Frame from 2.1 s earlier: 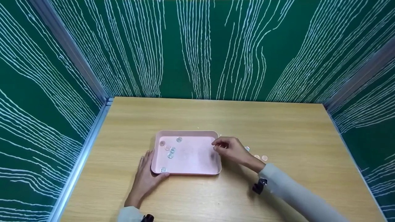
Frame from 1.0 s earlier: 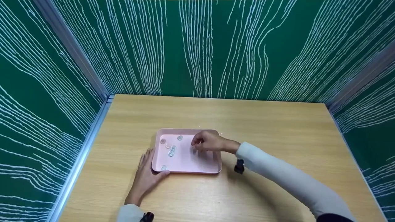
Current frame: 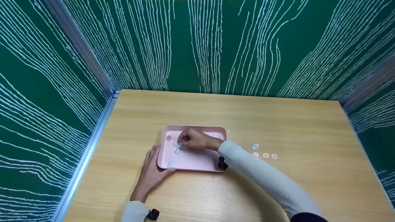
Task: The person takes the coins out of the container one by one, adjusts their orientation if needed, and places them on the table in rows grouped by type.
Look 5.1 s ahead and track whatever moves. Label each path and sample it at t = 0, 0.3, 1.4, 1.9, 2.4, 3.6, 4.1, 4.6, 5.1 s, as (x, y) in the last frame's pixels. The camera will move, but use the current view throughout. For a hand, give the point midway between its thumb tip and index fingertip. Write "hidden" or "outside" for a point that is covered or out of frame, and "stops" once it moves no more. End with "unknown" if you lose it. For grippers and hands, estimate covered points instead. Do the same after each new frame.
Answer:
silver coin: (179, 146) (179, 146) (179, 145) (179, 145) (179, 145) (217, 138) (243, 141) (261, 145) (265, 148)
right hand: (188, 143) (188, 143) (189, 144) (186, 144) (186, 145) (223, 138) (252, 137) (270, 143) (273, 146)

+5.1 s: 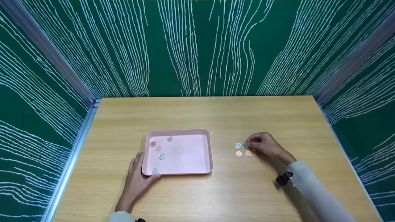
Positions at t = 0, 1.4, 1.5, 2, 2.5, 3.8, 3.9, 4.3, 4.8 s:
right hand: (255, 143) (242, 139) (237, 139) (216, 139) (200, 143) (168, 153) (168, 154) stops

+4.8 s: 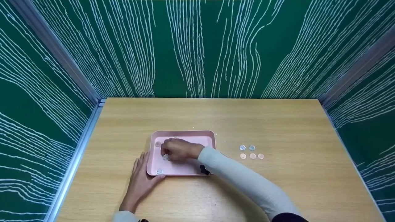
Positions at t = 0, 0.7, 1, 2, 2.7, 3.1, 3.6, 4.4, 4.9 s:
silver coin: (166, 157) (167, 157) (169, 154) (193, 146) (232, 139) (252, 143) (259, 148) stops
right hand: (174, 156) (175, 156) (178, 152) (202, 144) (242, 136) (262, 141) (270, 146) stops

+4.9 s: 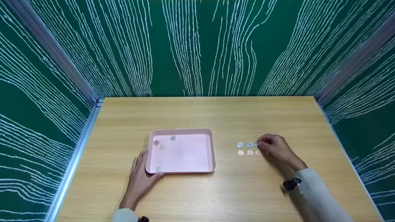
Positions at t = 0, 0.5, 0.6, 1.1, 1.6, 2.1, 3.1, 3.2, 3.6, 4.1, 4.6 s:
right hand: (265, 141) (251, 141) (246, 141) (226, 138) (209, 140) (186, 151) (168, 165) stops

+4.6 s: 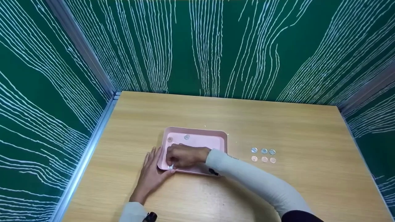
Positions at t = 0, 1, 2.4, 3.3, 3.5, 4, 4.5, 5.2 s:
silver coin: (170, 167) (170, 167) hidden hidden hidden (170, 167) (180, 159) (195, 146)
right hand: (180, 164) (179, 165) (178, 165) (178, 165) (178, 166) (179, 165) (181, 163) (202, 146)

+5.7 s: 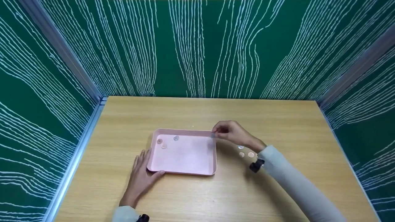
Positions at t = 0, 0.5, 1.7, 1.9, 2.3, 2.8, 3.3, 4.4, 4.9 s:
silver coin: (213, 135) (240, 134) (270, 147) (268, 147) (267, 147) (267, 148) hidden (266, 148) (266, 148)
right hand: (221, 134) (249, 132) (280, 145) (277, 144) (276, 145) (276, 145) (273, 142) (226, 139) (214, 136)

